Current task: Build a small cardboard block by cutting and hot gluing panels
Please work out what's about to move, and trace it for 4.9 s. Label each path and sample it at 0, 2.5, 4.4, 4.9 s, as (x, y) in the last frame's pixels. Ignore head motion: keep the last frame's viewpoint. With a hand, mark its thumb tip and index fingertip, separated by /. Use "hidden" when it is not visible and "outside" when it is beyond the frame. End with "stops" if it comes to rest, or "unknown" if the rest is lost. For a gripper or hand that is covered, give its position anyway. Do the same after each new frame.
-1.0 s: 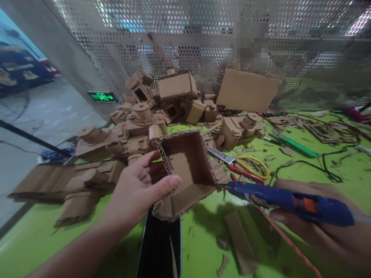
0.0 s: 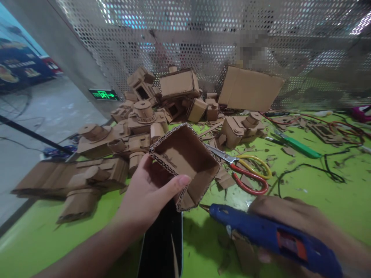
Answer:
open cardboard box: (187, 164) (177, 158) (175, 166) (179, 176)
blue hot glue gun: (275, 238) (303, 173) hidden (348, 235)
flat square cardboard panel: hidden hidden (241, 113) (214, 127)
left hand: (195, 174)/(173, 155) (178, 160)/(165, 150) (162, 168)/(175, 164) (167, 179)/(181, 179)
right hand: (252, 256)/(259, 249) (309, 192)/(300, 175) (261, 133)/(260, 115) (235, 156)/(229, 129)

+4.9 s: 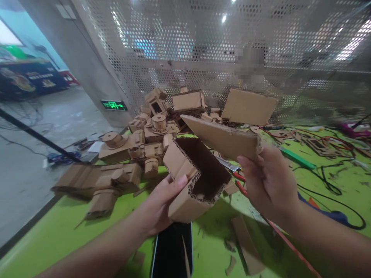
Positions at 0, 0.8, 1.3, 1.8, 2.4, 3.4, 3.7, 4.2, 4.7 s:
open cardboard box: (196, 176) (197, 180) (192, 185) (189, 187) (191, 186) (233, 148) (215, 168) (213, 169) (217, 167)
flat square cardboard panel: (223, 139) (217, 140) (202, 157) (199, 165) (197, 159) (201, 148) (189, 159) (187, 155) (197, 147)
left hand: (189, 177)/(196, 179) (194, 182)/(198, 181) (196, 180)/(200, 163) (191, 175)/(199, 165) (184, 184)/(196, 178) (193, 181)/(203, 166) (195, 176)/(208, 175) (198, 171)/(204, 178) (192, 174)/(205, 168)
right hand: (239, 162)/(235, 141) (233, 166)/(226, 140) (231, 186)/(213, 157) (228, 194)/(206, 167) (227, 196)/(207, 158) (255, 152)/(241, 145) (243, 157)/(231, 155) (243, 164)/(232, 168) (236, 173)/(224, 165)

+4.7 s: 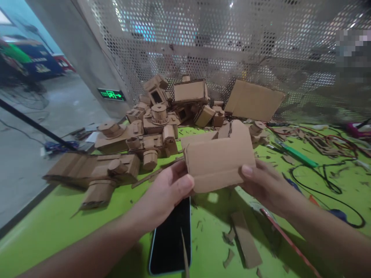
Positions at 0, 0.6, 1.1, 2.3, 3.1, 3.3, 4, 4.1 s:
open cardboard box: (220, 161) (219, 175) (217, 185) (215, 183) (215, 181) (218, 187) (216, 188) (214, 189)
flat square cardboard panel: (200, 139) (204, 146) (205, 153) (205, 151) (204, 150) (204, 155) (189, 183) (186, 190)
left hand: (194, 167)/(207, 162) (213, 208)/(204, 159) (205, 173)/(205, 160) (197, 162)/(204, 163) (218, 187)/(201, 161) (194, 163)/(201, 162) (190, 160)/(216, 168) (193, 163)/(221, 171)
right hand: (240, 168)/(226, 159) (236, 207)/(229, 161) (220, 215)/(222, 154) (225, 203)/(217, 162) (227, 208)/(235, 149) (229, 201)/(221, 161) (234, 212)/(230, 159) (228, 222)/(226, 163)

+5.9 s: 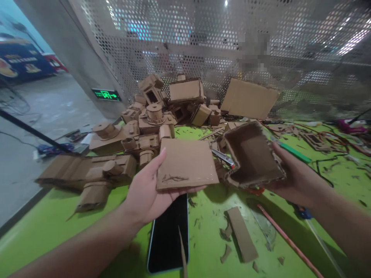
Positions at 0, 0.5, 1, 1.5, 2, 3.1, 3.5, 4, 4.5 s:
flat square cardboard panel: (186, 164) (193, 168) (190, 170) (181, 162) (199, 176) (224, 181) (226, 178) (227, 178) (243, 151)
left hand: (171, 150)/(188, 148) (177, 155)/(196, 152) (179, 161)/(200, 157) (162, 147)/(189, 143) (169, 157)/(209, 161) (194, 175)/(192, 171) (193, 175)/(194, 172) (189, 174)/(193, 176) (193, 177)/(197, 177)

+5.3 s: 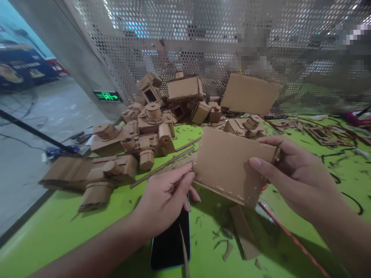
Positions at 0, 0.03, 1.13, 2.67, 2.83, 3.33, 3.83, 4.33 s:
flat square cardboard panel: (233, 166) (232, 168) (229, 171) (227, 177) (227, 179) (233, 166) (238, 171) (243, 177)
left hand: (194, 177)/(204, 171) (195, 178)/(204, 172) (195, 178)/(202, 178) (185, 167)/(191, 181) (188, 169)/(192, 184) (185, 168)/(183, 189) (197, 165)/(197, 162) (201, 145)/(199, 146)
right hand: (249, 161)/(253, 146) (248, 161)/(253, 146) (245, 163)/(245, 148) (246, 162)/(242, 149) (244, 164)/(242, 151) (264, 145)/(262, 135) unknown

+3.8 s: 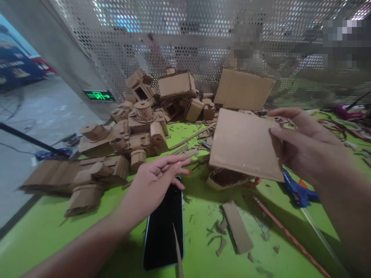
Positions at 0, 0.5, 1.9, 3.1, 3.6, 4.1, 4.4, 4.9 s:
flat square cardboard panel: (229, 168) (234, 173) (234, 169) (218, 149) (225, 157) (229, 164) (231, 164) (219, 156)
left hand: (189, 163)/(189, 161) (191, 143)/(191, 144) (223, 159)/(214, 159) (213, 139)/(199, 141) (217, 147)/(206, 148) (222, 161)/(211, 154) (221, 162)/(212, 154) (216, 151)/(204, 149)

